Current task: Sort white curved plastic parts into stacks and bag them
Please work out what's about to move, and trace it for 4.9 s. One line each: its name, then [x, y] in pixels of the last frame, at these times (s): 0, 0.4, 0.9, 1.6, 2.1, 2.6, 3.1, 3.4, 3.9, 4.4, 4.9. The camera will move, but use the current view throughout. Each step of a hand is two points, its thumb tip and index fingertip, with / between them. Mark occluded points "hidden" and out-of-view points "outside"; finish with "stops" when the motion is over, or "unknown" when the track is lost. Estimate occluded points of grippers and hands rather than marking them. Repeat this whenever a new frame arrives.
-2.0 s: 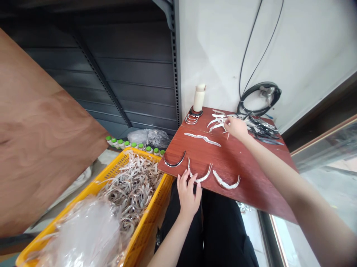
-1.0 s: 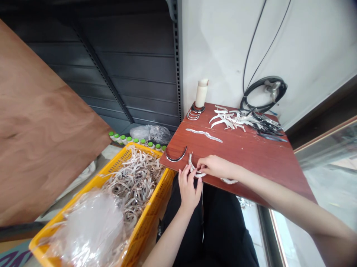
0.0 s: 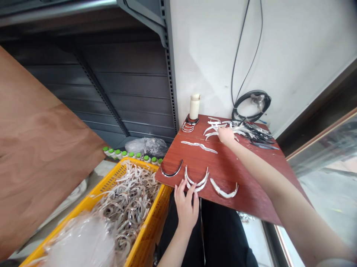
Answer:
white curved plastic part: [214, 133] [216, 134] [216, 136] [210, 131] [193, 175] [194, 175] [193, 181] [193, 182] [199, 183] stops
white curved plastic part: hidden hidden hidden hidden hidden hidden hidden hidden [216, 134] [215, 133] [195, 167]
right hand: [219, 132]/[219, 132] [220, 133]/[221, 131] [220, 136]/[218, 134] [208, 140]/[208, 141] [196, 176]/[197, 179] [197, 173]/[198, 177] [196, 179]/[199, 184] [195, 178]/[199, 182] [223, 135]/[223, 134] [218, 133]/[221, 134] [197, 170]/[192, 165]

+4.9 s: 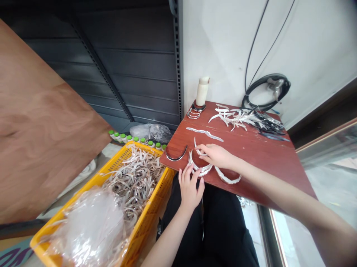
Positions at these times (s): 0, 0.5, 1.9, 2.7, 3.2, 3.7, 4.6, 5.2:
stack of white curved plastic parts: [203, 174] [203, 174] [203, 174] [203, 174] [195, 172] [198, 173] stops
white curved plastic part: [199, 153] [197, 166] hidden hidden hidden hidden hidden hidden
white curved plastic part: [216, 116] [216, 116] [205, 145] [197, 166] hidden hidden hidden hidden
small clear plastic bag: hidden hidden hidden hidden hidden hidden [157, 204] [170, 197]
left hand: [200, 179]/[201, 169] [200, 179]/[200, 169] [200, 179]/[201, 169] [200, 179]/[200, 170] [195, 184]/[189, 168] [116, 217]/[104, 216] [159, 210]/[156, 217] [174, 211]/[178, 204]
right hand: [201, 156]/[196, 151] [198, 165]/[195, 165] [220, 135]/[217, 136] [199, 166]/[200, 168] [199, 172]/[199, 172] [202, 197]/[197, 191] [169, 212]/[171, 210] [186, 199]/[188, 197]

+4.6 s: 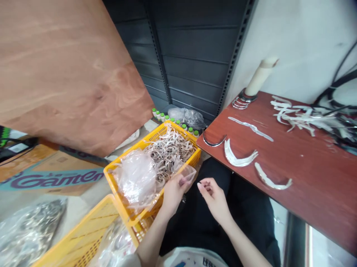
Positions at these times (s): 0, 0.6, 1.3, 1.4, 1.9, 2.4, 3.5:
stack of white curved plastic parts: [239, 162] [239, 162] [239, 162] [237, 160] [222, 182] [216, 186] [209, 186]
small clear plastic bag: [187, 177] [201, 174] [205, 173] [205, 173] [199, 175] [197, 175] [202, 178]
left hand: [188, 182]/[184, 186] [203, 187]/[207, 183] [200, 186]/[208, 178] [201, 186]/[208, 178] [202, 185]/[206, 172] [205, 195]/[214, 179] [206, 206]/[215, 184]
right hand: [200, 185]/[200, 185] [215, 182]/[217, 181] [234, 167]/[239, 157] [231, 161]/[237, 152] [225, 189]/[226, 186] [215, 193]/[212, 192] [213, 193]/[211, 194]

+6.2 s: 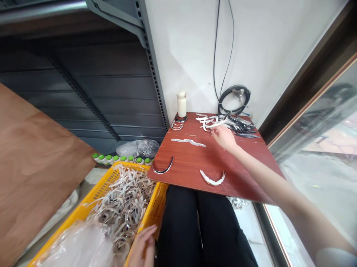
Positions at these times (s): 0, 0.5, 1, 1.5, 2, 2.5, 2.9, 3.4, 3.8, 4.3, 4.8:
white curved plastic part: hidden [210, 119] [204, 122] [188, 180] stops
white curved plastic part: hidden hidden hidden hidden hidden [208, 126] [210, 129] [218, 173] [219, 177] [217, 174] [214, 175]
left hand: [159, 237]/[164, 227] [190, 210]/[195, 203] [189, 210]/[191, 200] [189, 188]/[189, 177] stops
right hand: [213, 133]/[212, 131] [210, 126]/[211, 126] [206, 124]/[205, 126] [191, 172]/[191, 174] [210, 130]/[210, 132] [210, 128]/[211, 130] [211, 126]/[212, 130] [208, 167]/[214, 165] [211, 176]/[215, 173] [212, 176]/[217, 175] [215, 126]/[217, 128]

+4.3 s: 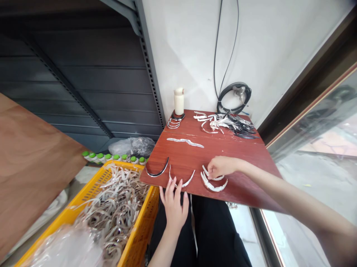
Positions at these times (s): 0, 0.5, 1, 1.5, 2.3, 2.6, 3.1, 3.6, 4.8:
white curved plastic part: hidden [216, 123] [213, 108] [184, 179] [179, 183] [185, 183] stops
white curved plastic part: hidden [202, 126] [202, 126] [202, 126] [202, 126] [202, 126] [203, 126] [185, 147] [179, 178]
right hand: [210, 181]/[214, 180] [214, 126]/[216, 128] [221, 103]/[220, 108] [171, 162]/[176, 165] [181, 180]/[181, 178] [204, 133]/[204, 133] [208, 132]/[207, 134] [191, 138]/[190, 141] [185, 178]/[185, 180]

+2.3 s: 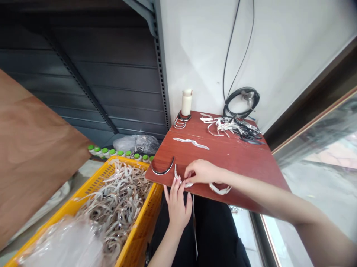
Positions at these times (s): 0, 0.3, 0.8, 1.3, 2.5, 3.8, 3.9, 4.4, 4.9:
white curved plastic part: [209, 128] [209, 128] [210, 128] [194, 147] [185, 178] stops
white curved plastic part: hidden hidden hidden hidden hidden [224, 120] [218, 124] [217, 175] [215, 176]
right hand: [187, 179]/[187, 178] [211, 135]/[210, 135] [214, 134]/[213, 136] [200, 138]/[198, 141] [190, 178]/[190, 180] [227, 113]/[224, 116] [221, 116]/[220, 119] [204, 167]/[211, 166] [221, 181]/[222, 182]

